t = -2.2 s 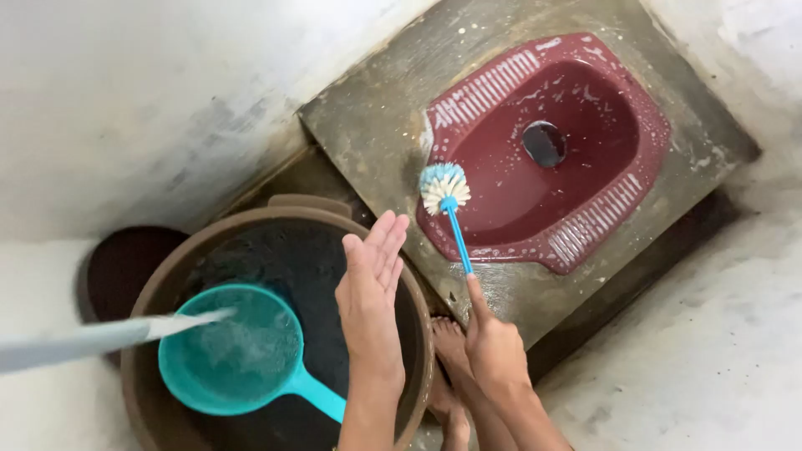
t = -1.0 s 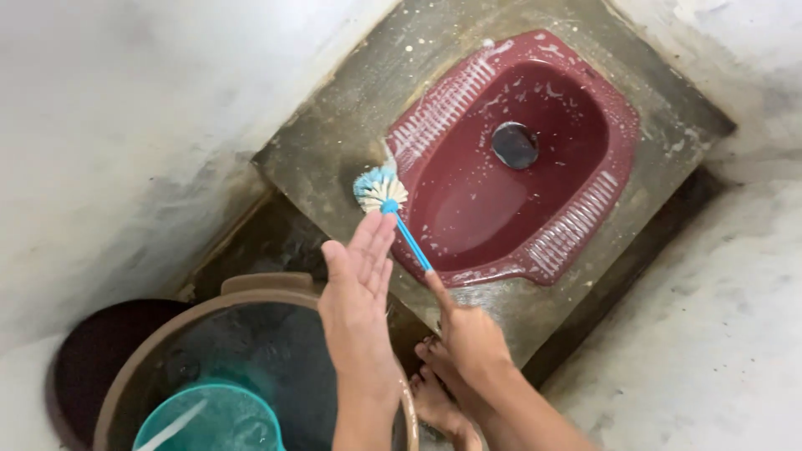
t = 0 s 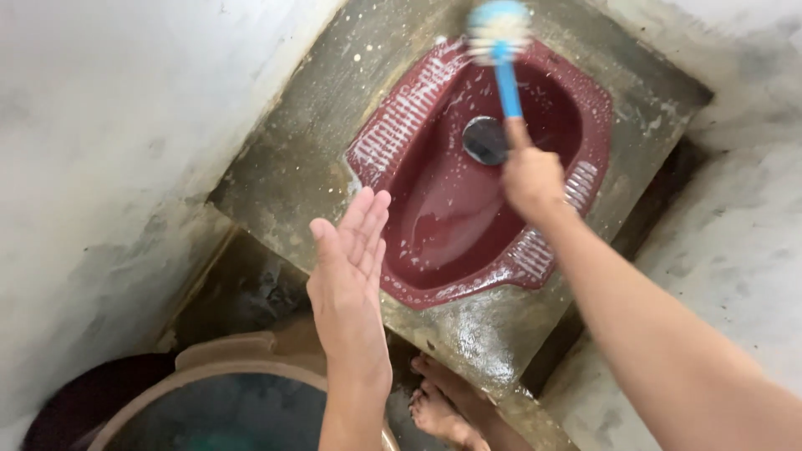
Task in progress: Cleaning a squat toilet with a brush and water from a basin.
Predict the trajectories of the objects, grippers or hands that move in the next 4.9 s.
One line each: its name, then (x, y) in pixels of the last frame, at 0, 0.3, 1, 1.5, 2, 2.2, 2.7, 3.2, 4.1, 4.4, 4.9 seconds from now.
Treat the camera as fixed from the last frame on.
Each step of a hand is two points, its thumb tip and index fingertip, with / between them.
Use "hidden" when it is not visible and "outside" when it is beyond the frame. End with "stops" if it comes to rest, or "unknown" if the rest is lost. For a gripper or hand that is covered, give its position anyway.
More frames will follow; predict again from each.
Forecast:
blue toilet brush with white bristles: (508, 86) (402, 154) (534, 70) (433, 124) (622, 174) (619, 168) (503, 50) (596, 167) (607, 225) (577, 331) (642, 201)
left hand: (312, 226)/(366, 194) (297, 225)/(353, 193) (305, 228)/(359, 196) (299, 245)/(353, 209) (301, 232)/(357, 197) (296, 232)/(353, 198) (313, 229)/(367, 198) (363, 234)/(407, 203) (378, 262)/(421, 224) (393, 295)/(434, 253) (399, 285)/(441, 242)
right hand: (513, 155)/(519, 113) (457, 240)/(431, 180) (541, 131)/(542, 87) (489, 197)/(462, 146) (614, 245)/(617, 203) (605, 232)/(616, 199) (520, 114)/(510, 71) (594, 236)/(600, 199) (590, 283)/(602, 249) (561, 402)/(579, 357) (627, 252)/(640, 222)

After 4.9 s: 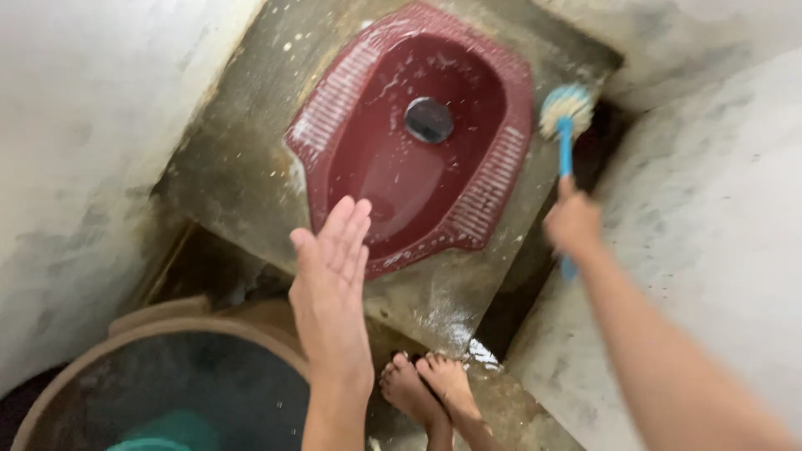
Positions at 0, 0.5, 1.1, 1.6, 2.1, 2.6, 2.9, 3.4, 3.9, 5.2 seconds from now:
blue toilet brush with white bristles: (566, 157) (569, 123) (491, 283) (535, 137) (462, 236) (458, 203) (486, 125) (387, 252) (443, 195) (431, 122)
left hand: (290, 236)/(345, 201) (312, 254)/(360, 217) (290, 352)/(341, 292) (274, 359)/(328, 296) (251, 370)/(306, 306) (219, 377)/(277, 313) (212, 376)/(271, 314) (218, 377)/(277, 314) (224, 354)/(282, 299) (241, 328)/(295, 280)
right hand: (557, 205)/(567, 176) (562, 167)/(569, 137) (502, 356)/(510, 312) (542, 198)/(541, 161) (493, 304)/(476, 258) (499, 238)/(481, 223) (500, 150)/(498, 140) (408, 301)/(398, 266) (466, 236)/(456, 207) (433, 151)/(427, 124)

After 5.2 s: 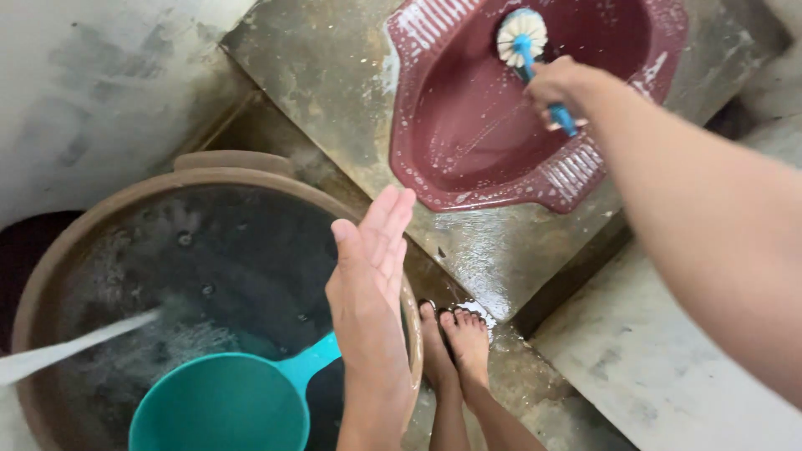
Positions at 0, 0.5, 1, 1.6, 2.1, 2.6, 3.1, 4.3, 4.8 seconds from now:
blue toilet brush with white bristles: (534, 69) (469, 191) (498, 93) (502, 122) (469, 168) (544, 39) (470, 213) (520, 181) (628, 47)
left hand: (335, 229)/(392, 193) (339, 238)/(397, 196) (345, 205)/(399, 172) (362, 66)/(412, 56) (349, 99)/(397, 80) (368, 112)/(417, 100) (358, 143)/(407, 122) (374, 180)/(424, 161) (408, 153)/(450, 142)
right hand: (528, 103)/(525, 71) (477, 249)/(476, 206) (496, 133)/(492, 119) (507, 128)/(491, 168) (470, 217)/(479, 172) (529, 47)/(525, 51) (490, 271)/(489, 228) (577, 214)/(550, 185) (705, 55)/(665, 40)

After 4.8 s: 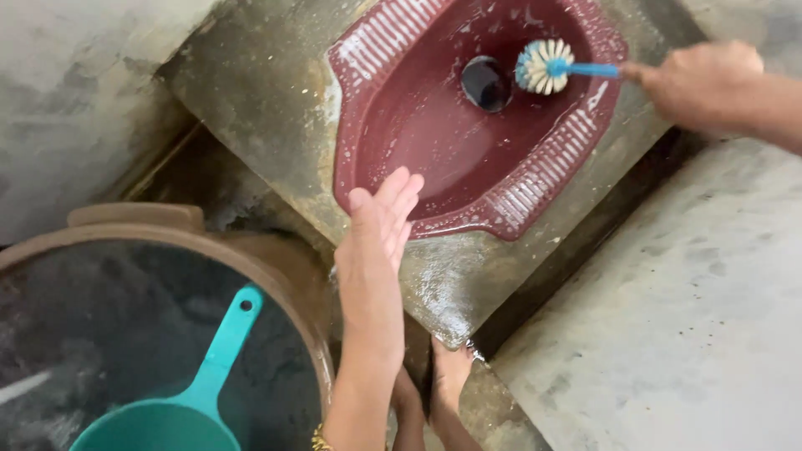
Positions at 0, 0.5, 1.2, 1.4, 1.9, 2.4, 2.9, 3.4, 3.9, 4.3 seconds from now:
blue toilet brush with white bristles: (589, 69) (639, 56) (657, 77) (642, 37) (640, 50) (526, 198) (622, 73) (579, 57) (481, 203) (504, 168)
left hand: (352, 196)/(403, 175) (366, 198)/(415, 176) (388, 200)/(435, 180) (383, 184)/(429, 168) (382, 183)/(434, 165) (355, 192)/(408, 171) (337, 187)/(390, 170) (349, 163)/(398, 150) (346, 176)/(404, 158) (348, 197)/(404, 179)
right hand: (661, 81)/(624, 63) (729, 84)/(689, 54) (763, 119)/(706, 89) (739, 69)/(698, 43) (739, 76)/(693, 52) (583, 271)/(554, 217) (665, 129)/(651, 94) (613, 116)/(606, 74) (502, 254)/(496, 242) (499, 200)/(508, 181)

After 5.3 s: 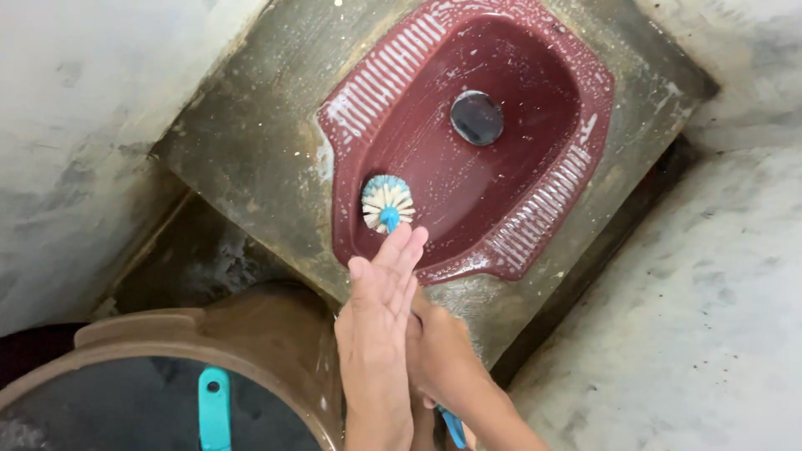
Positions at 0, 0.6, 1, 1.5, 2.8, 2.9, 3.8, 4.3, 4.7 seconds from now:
blue toilet brush with white bristles: (403, 257) (456, 115) (403, 282) (469, 144) (427, 248) (412, 277) (450, 240) (456, 243) (478, 181)
left hand: (347, 265)/(404, 232) (335, 286)/(385, 250) (341, 264)/(397, 232) (309, 134)/(366, 119) (356, 192)/(393, 174) (347, 197)/(381, 178) (336, 225)/(377, 201) (325, 229)/(368, 201) (322, 234)/(367, 205)
right hand: (406, 306)/(400, 271) (439, 133)/(454, 129) (402, 342)/(404, 293) (463, 170)/(469, 145) (435, 312)/(434, 267) (424, 361)/(428, 299) (461, 306)/(457, 263) (468, 296)/(469, 263) (486, 225)/(489, 192)

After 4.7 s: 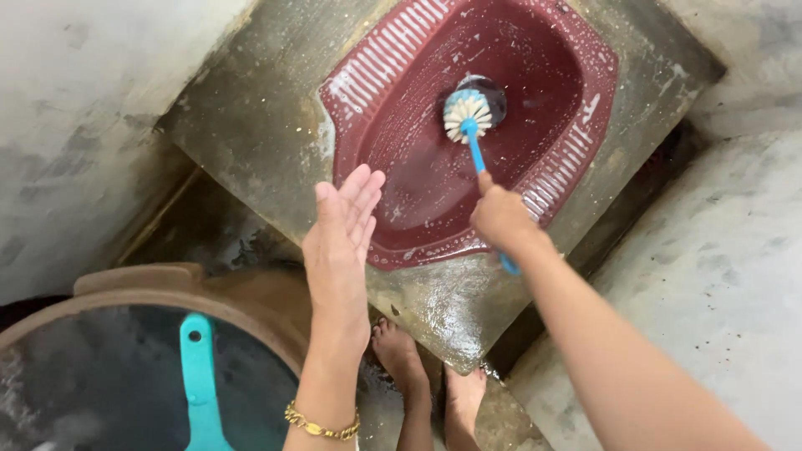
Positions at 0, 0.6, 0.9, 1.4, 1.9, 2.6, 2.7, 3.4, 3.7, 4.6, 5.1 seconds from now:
blue toilet brush with white bristles: (479, 159) (421, 252) (505, 191) (550, 78) (518, 104) (522, 91) (520, 93) (510, 111) (490, 122) (510, 99) (484, 114)
left hand: (317, 189)/(364, 169) (307, 197)/(357, 174) (301, 197)/(350, 174) (304, 189)/(352, 172) (312, 185)/(359, 165) (300, 193)/(348, 173) (301, 195)/(349, 175) (302, 182)/(348, 165) (318, 183)/(362, 165) stops
right hand: (485, 203)/(489, 171) (445, 321)/(438, 274) (532, 250)/(526, 225) (599, 103)/(563, 78) (531, 123)/(549, 130) (550, 118)/(531, 102) (548, 110)/(531, 105) (514, 113)/(516, 117) (492, 142)/(486, 147) (519, 119)/(513, 117) (480, 131)/(477, 134)

